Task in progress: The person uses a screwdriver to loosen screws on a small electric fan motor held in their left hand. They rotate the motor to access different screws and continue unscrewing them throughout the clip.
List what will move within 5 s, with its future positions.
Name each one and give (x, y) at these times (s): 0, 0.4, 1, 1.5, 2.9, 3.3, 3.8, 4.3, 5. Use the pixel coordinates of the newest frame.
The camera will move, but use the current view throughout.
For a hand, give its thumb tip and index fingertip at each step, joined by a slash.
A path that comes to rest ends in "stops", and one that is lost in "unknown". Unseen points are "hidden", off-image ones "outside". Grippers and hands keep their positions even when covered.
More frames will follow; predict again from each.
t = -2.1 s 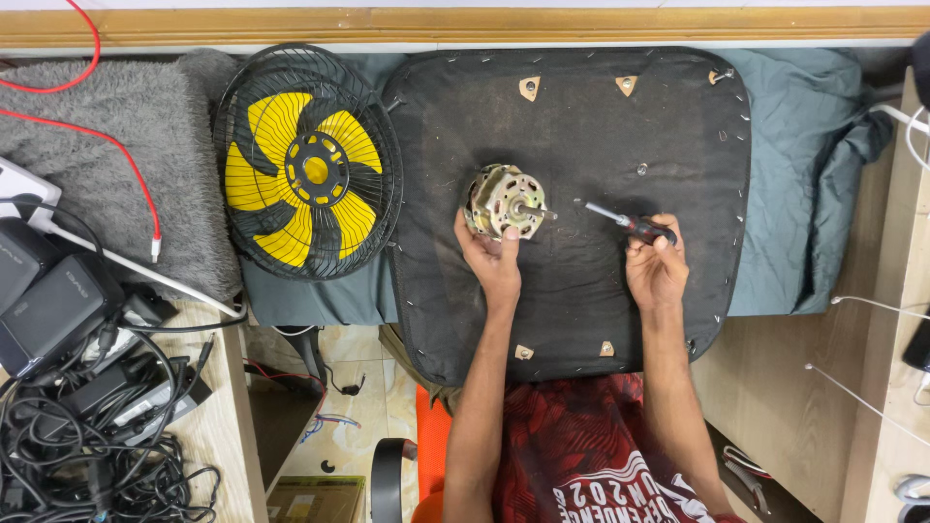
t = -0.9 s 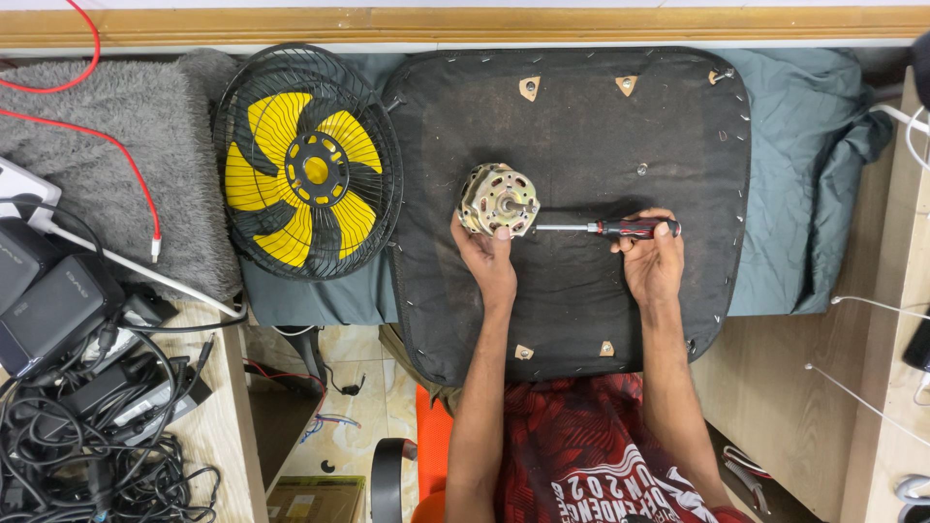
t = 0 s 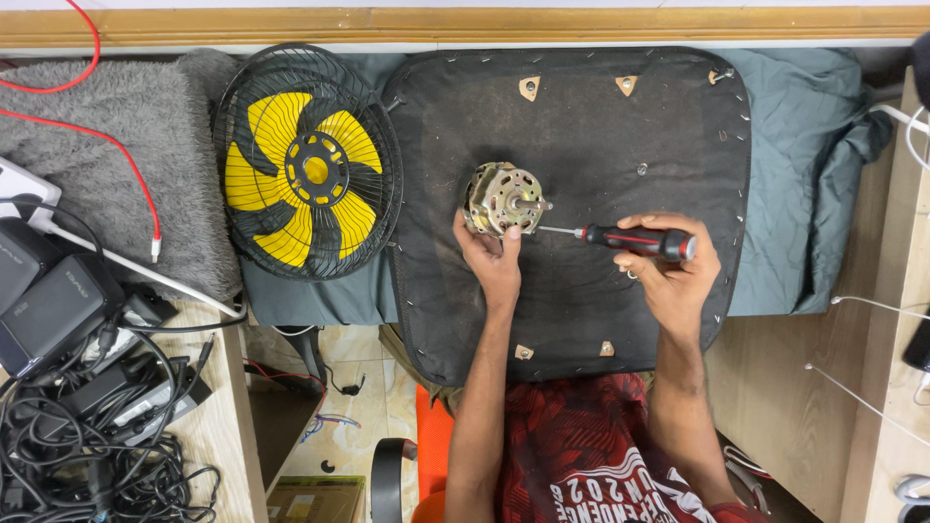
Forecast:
left hand: (515, 227)/(470, 201) (522, 228)/(470, 204) (523, 228)/(471, 203) (537, 230)/(467, 196) stops
right hand: (615, 252)/(649, 221) (609, 254)/(644, 221) (617, 254)/(647, 221) (615, 258)/(633, 229) (597, 259)/(619, 230) (595, 255)/(622, 225) (605, 256)/(627, 221) (598, 253)/(624, 224) (595, 259)/(624, 232)

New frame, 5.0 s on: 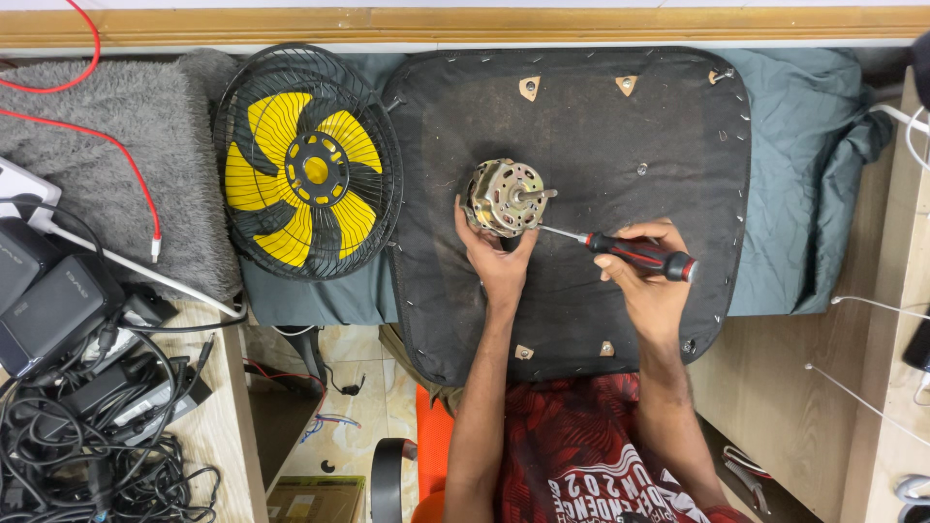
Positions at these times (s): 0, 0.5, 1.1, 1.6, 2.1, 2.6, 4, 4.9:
red and black screwdriver: (625, 251) (623, 244) (625, 248) (629, 237) (629, 240) (626, 241) (629, 233) (619, 237)
right hand: (596, 258)/(625, 231) (599, 257)/(625, 226) (595, 258)/(625, 226) (611, 249)/(635, 220) (609, 247)/(636, 218) (610, 251)/(626, 221) (615, 246)/(631, 218) (599, 244)/(614, 214)

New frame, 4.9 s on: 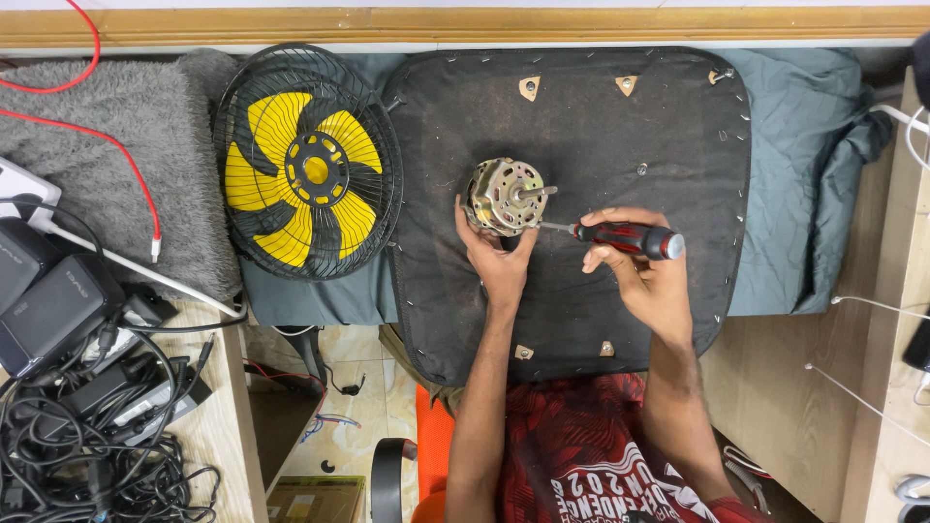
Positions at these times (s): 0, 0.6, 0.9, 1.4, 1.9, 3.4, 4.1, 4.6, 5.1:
right hand: (600, 243)/(614, 213) (618, 236)/(625, 208) (607, 242)/(627, 212) (607, 244)/(620, 216) (602, 241)/(625, 213) (601, 244)/(621, 212) (605, 243)/(621, 210) (601, 246)/(618, 214) (598, 234)/(618, 207)

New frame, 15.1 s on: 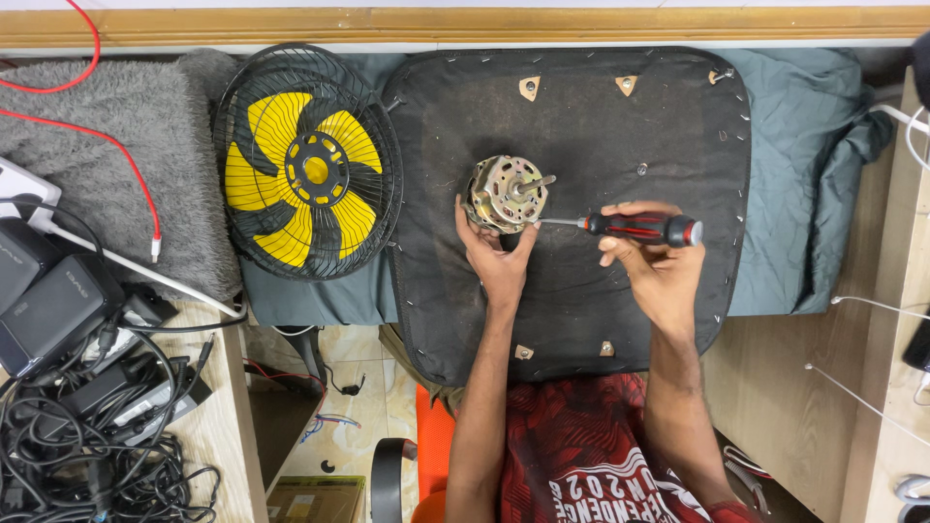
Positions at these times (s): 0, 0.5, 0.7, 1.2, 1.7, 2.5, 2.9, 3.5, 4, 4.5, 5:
red and black screwdriver: (628, 227) (632, 226) (631, 228) (607, 221) (603, 214) (601, 210) (601, 213) (600, 213) (601, 209) (601, 215) (602, 219)
left hand: (533, 224)/(461, 196) (530, 226)/(466, 196) (522, 213)/(463, 192) (535, 218)/(463, 196) (521, 231)/(462, 195) (505, 230)/(461, 201) stops
right hand: (603, 238)/(627, 209) (607, 236)/(629, 208) (619, 239)/(631, 214) (604, 215)/(606, 208) (630, 204)/(614, 204) (611, 212)/(613, 195) (609, 215)/(611, 196) stops

